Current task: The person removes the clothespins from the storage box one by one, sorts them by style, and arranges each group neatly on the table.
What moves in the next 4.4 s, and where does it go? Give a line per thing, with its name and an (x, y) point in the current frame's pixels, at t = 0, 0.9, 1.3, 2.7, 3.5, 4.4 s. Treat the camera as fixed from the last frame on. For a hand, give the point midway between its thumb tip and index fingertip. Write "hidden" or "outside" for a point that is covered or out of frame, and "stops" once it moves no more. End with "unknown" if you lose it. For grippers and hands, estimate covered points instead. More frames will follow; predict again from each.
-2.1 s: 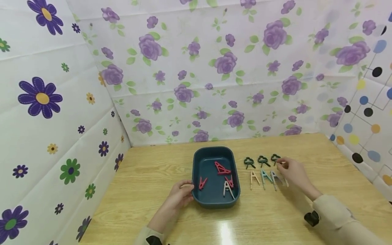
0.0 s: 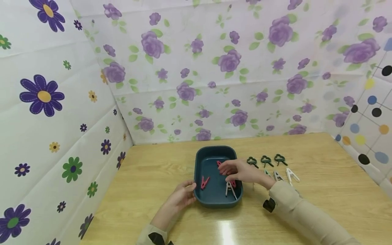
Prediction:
pale pink clothespin: (230, 189) (233, 192) (233, 193) (212, 194) (212, 194) (207, 196)
right hand: (219, 172) (217, 191) (216, 192) (210, 186) (210, 191) (204, 193)

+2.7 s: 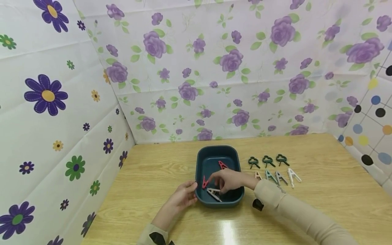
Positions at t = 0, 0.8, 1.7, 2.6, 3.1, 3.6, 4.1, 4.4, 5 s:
pale pink clothespin: (213, 193) (214, 194) (208, 196) (216, 193) (215, 189) (214, 190) (214, 190) (212, 187) (213, 178)
right hand: (211, 186) (212, 191) (206, 193) (214, 189) (211, 183) (212, 186) (211, 188) (210, 185) (210, 176)

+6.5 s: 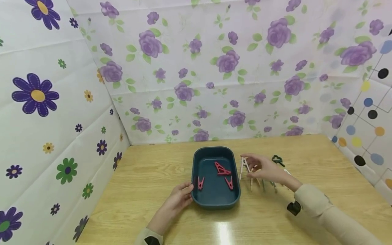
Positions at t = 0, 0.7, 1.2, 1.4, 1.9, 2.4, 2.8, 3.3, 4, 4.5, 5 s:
pale pink clothespin: (244, 166) (256, 166) (263, 165) (269, 166) (283, 171) (291, 172) (298, 174) (301, 177) (301, 175) stops
right hand: (240, 163) (252, 165) (259, 164) (264, 164) (278, 167) (286, 168) (292, 171) (293, 174) (295, 172) (283, 159) (258, 157)

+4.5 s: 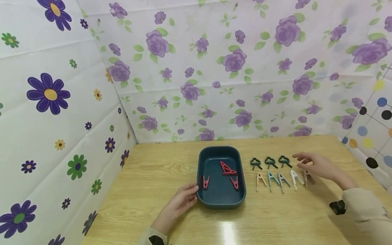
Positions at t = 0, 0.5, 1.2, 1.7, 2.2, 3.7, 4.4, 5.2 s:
red clothespin: (225, 167) (225, 167) (225, 167) (225, 167) (225, 167) (214, 168) (213, 169) (215, 162)
right hand: (290, 159) (264, 157) (238, 153) (224, 159) (221, 164) (210, 166) (213, 173) (215, 165)

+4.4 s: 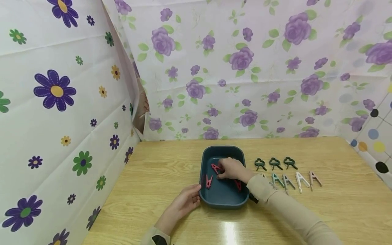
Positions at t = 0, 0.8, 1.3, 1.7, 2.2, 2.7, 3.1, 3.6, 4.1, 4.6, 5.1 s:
red clothespin: (217, 169) (219, 161) (228, 157) (235, 157) (242, 159) (249, 161) (254, 163) (261, 169) (266, 179) (268, 187) (269, 199)
right hand: (216, 172) (219, 165) (226, 160) (233, 160) (239, 162) (246, 165) (251, 169) (258, 173) (262, 182) (265, 192) (266, 202)

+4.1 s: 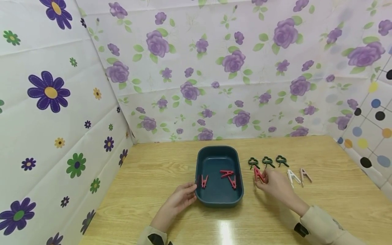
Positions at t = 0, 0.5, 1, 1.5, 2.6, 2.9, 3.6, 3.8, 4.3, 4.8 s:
red clothespin: (259, 176) (261, 183) (263, 195) stops
right hand: (255, 180) (258, 189) (260, 199) (257, 193) (228, 170) (222, 168) (213, 166) (210, 167) (205, 176) (204, 177)

